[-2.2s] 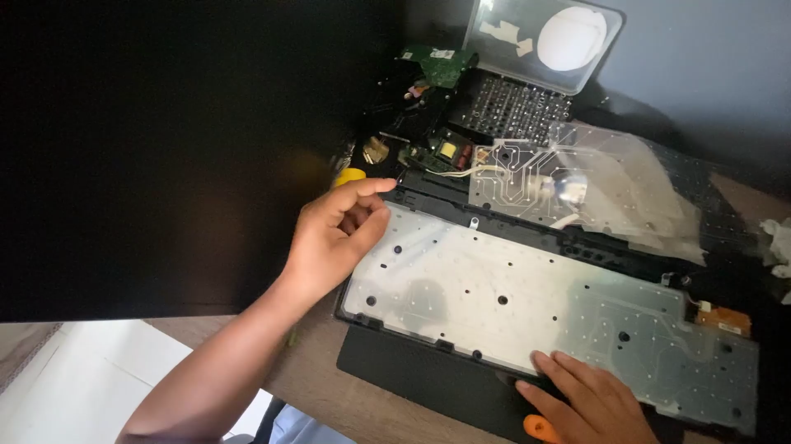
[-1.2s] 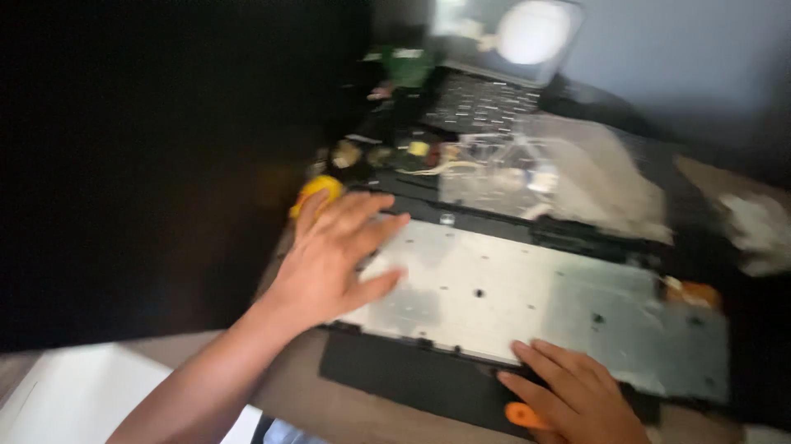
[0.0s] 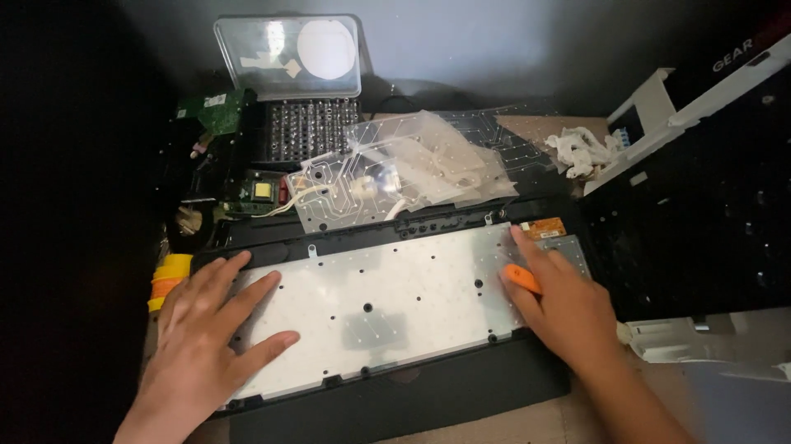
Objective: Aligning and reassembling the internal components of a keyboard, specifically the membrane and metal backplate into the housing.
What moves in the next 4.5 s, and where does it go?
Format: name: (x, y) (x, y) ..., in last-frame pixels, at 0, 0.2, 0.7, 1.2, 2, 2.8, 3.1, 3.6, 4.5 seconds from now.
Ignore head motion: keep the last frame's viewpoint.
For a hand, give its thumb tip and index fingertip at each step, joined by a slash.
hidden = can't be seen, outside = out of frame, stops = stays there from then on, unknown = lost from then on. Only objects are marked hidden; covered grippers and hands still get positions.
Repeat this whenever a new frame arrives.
orange-handled brush: (524, 279) (521, 277) (521, 277) (521, 280) (534, 283) (540, 280) (560, 278) (600, 353) (595, 386)
left hand: (288, 341)/(275, 278) (287, 340)/(274, 277) (288, 339)/(275, 276) (288, 339)/(275, 277) (285, 338)/(289, 291) (287, 337)/(288, 289) (288, 341)/(291, 292) (284, 342)/(287, 293) (281, 339)/(278, 292)
right hand: (508, 278)/(516, 227) (505, 278)/(507, 234) (506, 276)/(506, 239) (506, 282)/(509, 237) (532, 291)/(534, 252) (530, 282)/(545, 245) (547, 272)/(552, 244) (603, 366)/(585, 332) (498, 232)/(487, 218)

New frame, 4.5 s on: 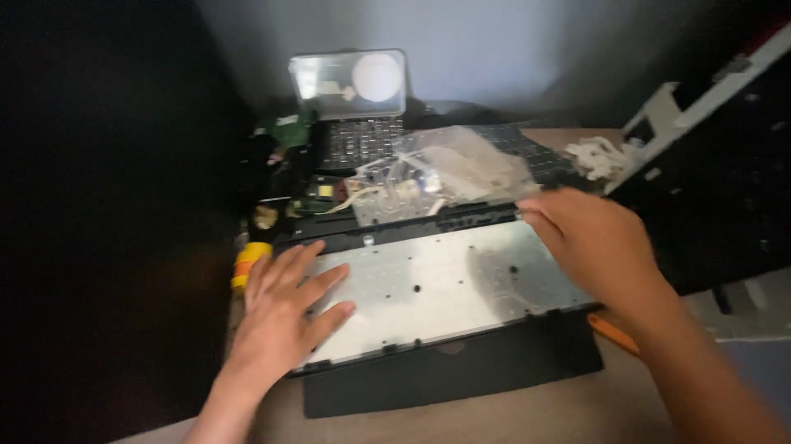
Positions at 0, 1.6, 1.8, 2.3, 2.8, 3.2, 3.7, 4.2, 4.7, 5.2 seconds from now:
clear keyboard membrane with circuit traces: (460, 175) (599, 97) (591, 100) (474, 259) (504, 234) (624, 176) (556, 200) (484, 233) (511, 211) (447, 258)
left hand: (347, 310)/(343, 272) (330, 300)/(330, 275) (332, 300)/(334, 276) (282, 280)/(325, 245) (294, 277)/(332, 251) (359, 320)/(363, 267) (361, 350)/(360, 274) (308, 286)/(326, 275) (269, 270)/(268, 262) (247, 265)/(252, 295)
right hand: (531, 219)/(520, 209) (745, 22)/(739, 28) (708, 155)/(675, 94) (440, 335)/(444, 333) (514, 274)/(504, 260) (702, 212)/(691, 187) (683, 175)/(670, 169) (625, 205)/(614, 199) (681, 230)/(705, 255) (618, 247)/(636, 210)

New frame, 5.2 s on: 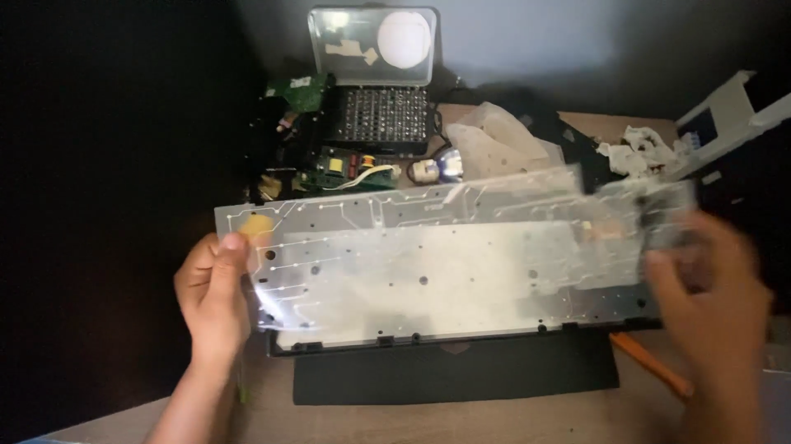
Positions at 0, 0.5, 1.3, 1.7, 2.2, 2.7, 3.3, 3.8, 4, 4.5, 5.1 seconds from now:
clear keyboard membrane with circuit traces: (457, 253) (439, 282) (446, 284) (449, 283) (449, 283) (448, 283) (448, 281) (447, 281) (445, 281) (452, 289) (456, 285)
left hand: (237, 244)/(241, 275) (251, 254)/(253, 273) (280, 253)/(278, 284) (288, 255)/(276, 286) (296, 258)/(289, 288) (301, 262)/(291, 287) (302, 266)/(291, 289) (304, 264)/(292, 289) (303, 264)/(293, 289) (280, 279)/(282, 262) (271, 275)/(276, 267)
right hand: (657, 261)/(687, 221) (614, 310)/(608, 276) (583, 305)/(595, 261) (633, 287)/(644, 251) (627, 277)/(636, 235) (623, 265)/(627, 231) (624, 259)/(619, 238) (624, 264)/(606, 239) (625, 271)/(601, 242) (625, 261)/(635, 223) (641, 254)/(633, 244)

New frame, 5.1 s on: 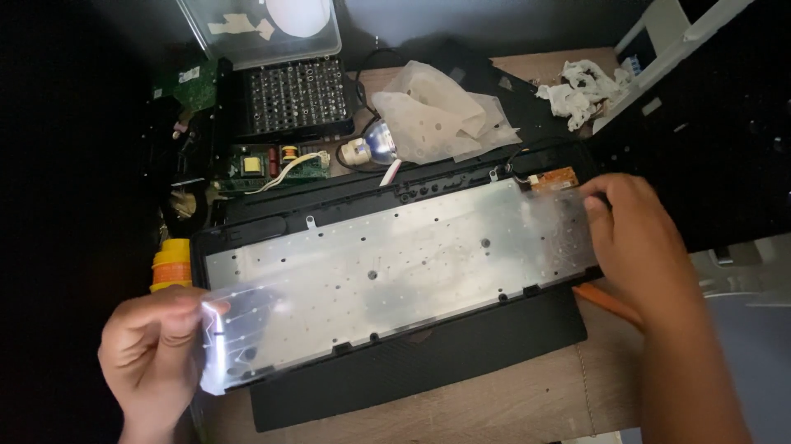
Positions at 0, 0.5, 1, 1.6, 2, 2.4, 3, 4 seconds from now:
left hand: (185, 316)/(189, 305) (196, 291)/(183, 252) (181, 306)/(183, 281) (172, 272)/(171, 257) (195, 284)/(189, 256) (203, 287)/(189, 251) (197, 288)/(181, 251) (199, 289)/(180, 252)
right hand: (593, 204)/(584, 194) (591, 192)/(588, 179) (601, 193)/(590, 186) (582, 208)/(590, 186) (584, 201)/(578, 185) (588, 201)/(569, 194) stops

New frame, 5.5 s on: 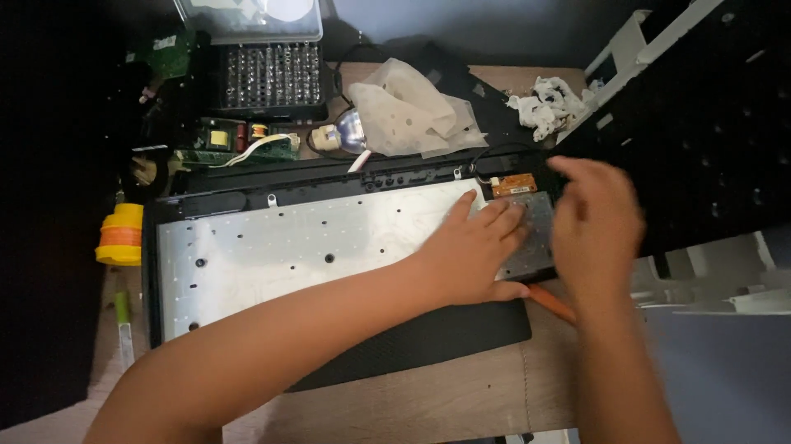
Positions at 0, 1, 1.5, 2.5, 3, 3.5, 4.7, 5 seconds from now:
left hand: (529, 295)/(523, 227) (496, 242)/(516, 193) (213, 238)/(210, 192) (161, 235)/(166, 181) (162, 230)/(181, 188) (178, 229)/(185, 194) stops
right hand: (574, 193)/(554, 165) (585, 191)/(573, 184) (462, 237)/(454, 218) (457, 232)/(454, 217) (461, 234)/(457, 216) stops

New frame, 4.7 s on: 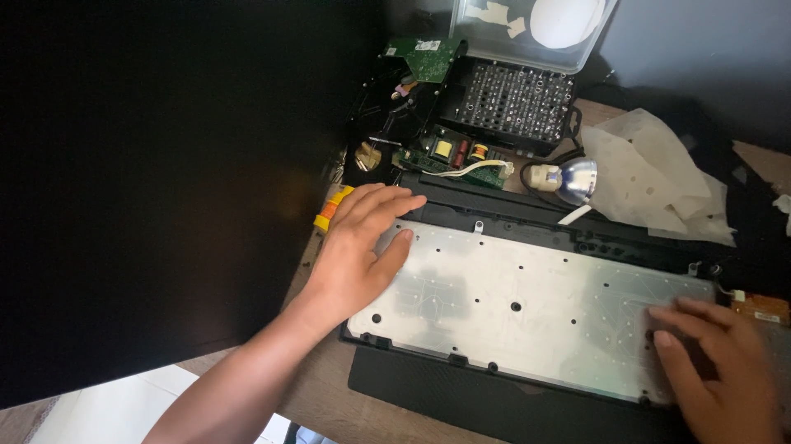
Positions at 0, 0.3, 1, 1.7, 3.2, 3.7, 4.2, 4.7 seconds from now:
left hand: (405, 233)/(419, 201) (401, 231)/(421, 202) (412, 252)/(415, 242) (378, 233)/(387, 226) (396, 276)/(396, 267) (397, 266)/(396, 261) (395, 268)/(393, 265) (396, 259)/(394, 255)

